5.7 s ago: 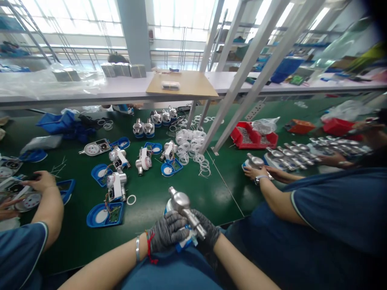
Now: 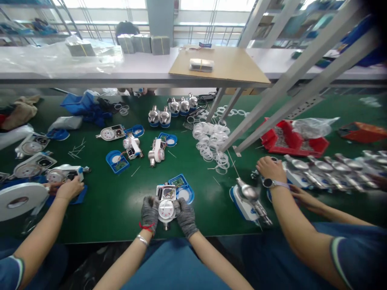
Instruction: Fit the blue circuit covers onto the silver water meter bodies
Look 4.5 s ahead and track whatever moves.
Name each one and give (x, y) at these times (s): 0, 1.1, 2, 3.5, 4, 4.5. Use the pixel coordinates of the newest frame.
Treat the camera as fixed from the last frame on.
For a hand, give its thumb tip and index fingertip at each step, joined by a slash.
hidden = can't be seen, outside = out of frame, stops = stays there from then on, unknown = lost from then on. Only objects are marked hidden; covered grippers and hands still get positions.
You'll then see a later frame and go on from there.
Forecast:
silver water meter body: (166, 205) hidden (167, 210) (157, 212) stops
blue circuit cover: (182, 189) (183, 192) (174, 196) (164, 201) stops
right hand: (176, 202)/(175, 205) (189, 191)/(195, 187) (178, 193)/(176, 184) (163, 199)/(165, 187) stops

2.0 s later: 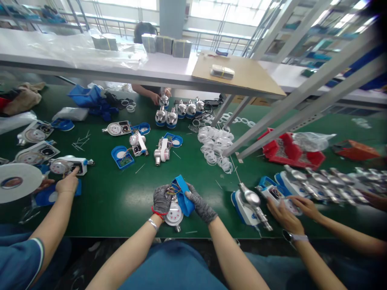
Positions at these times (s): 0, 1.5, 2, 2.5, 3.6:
silver water meter body: (174, 209) (164, 210) stops
blue circuit cover: (183, 195) (173, 199) (175, 200) (175, 200) (167, 202)
left hand: (172, 193)/(171, 188) (166, 201)/(162, 186) (171, 193)/(175, 182) (169, 186)/(172, 180) (159, 198)/(161, 193)
right hand: (187, 193)/(183, 184) (173, 198)/(173, 186) (176, 197)/(174, 185) (176, 197)/(174, 185) (166, 207)/(171, 186)

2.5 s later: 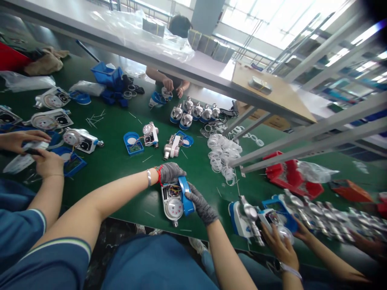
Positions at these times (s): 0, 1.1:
blue circuit cover: (186, 196) (175, 196)
left hand: (179, 182)/(183, 177) (165, 191)/(167, 186)
right hand: (187, 193)/(184, 181) (173, 200)/(179, 182)

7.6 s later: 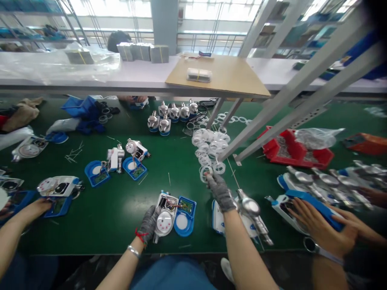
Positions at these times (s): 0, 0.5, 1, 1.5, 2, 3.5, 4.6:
silver water meter body: (165, 215) (167, 214) (166, 215) (170, 214) hidden (160, 222) (161, 223)
blue circuit cover: (185, 216) (185, 216) (185, 216) (184, 212) (180, 213) (158, 217) (154, 217)
white plastic ring: (206, 173) (166, 221) (165, 223) hidden hidden hidden hidden
right hand: (205, 175)/(202, 174) (173, 213)/(172, 215) (170, 212)/(169, 216) (192, 213)/(197, 208) (191, 210)/(187, 197) (165, 216)/(172, 197) (163, 219)/(169, 198)

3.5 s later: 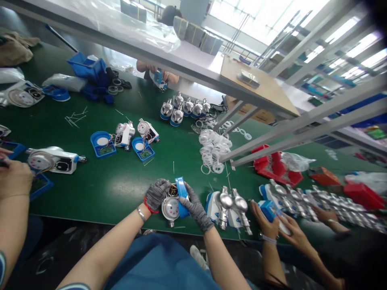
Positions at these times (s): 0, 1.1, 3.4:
blue circuit cover: (182, 197) (174, 196) (175, 197)
left hand: (168, 188)/(171, 184) (168, 190)/(169, 186) (171, 203)/(165, 187)
right hand: (181, 198)/(184, 183) (174, 200)/(180, 183) (184, 183)/(177, 185)

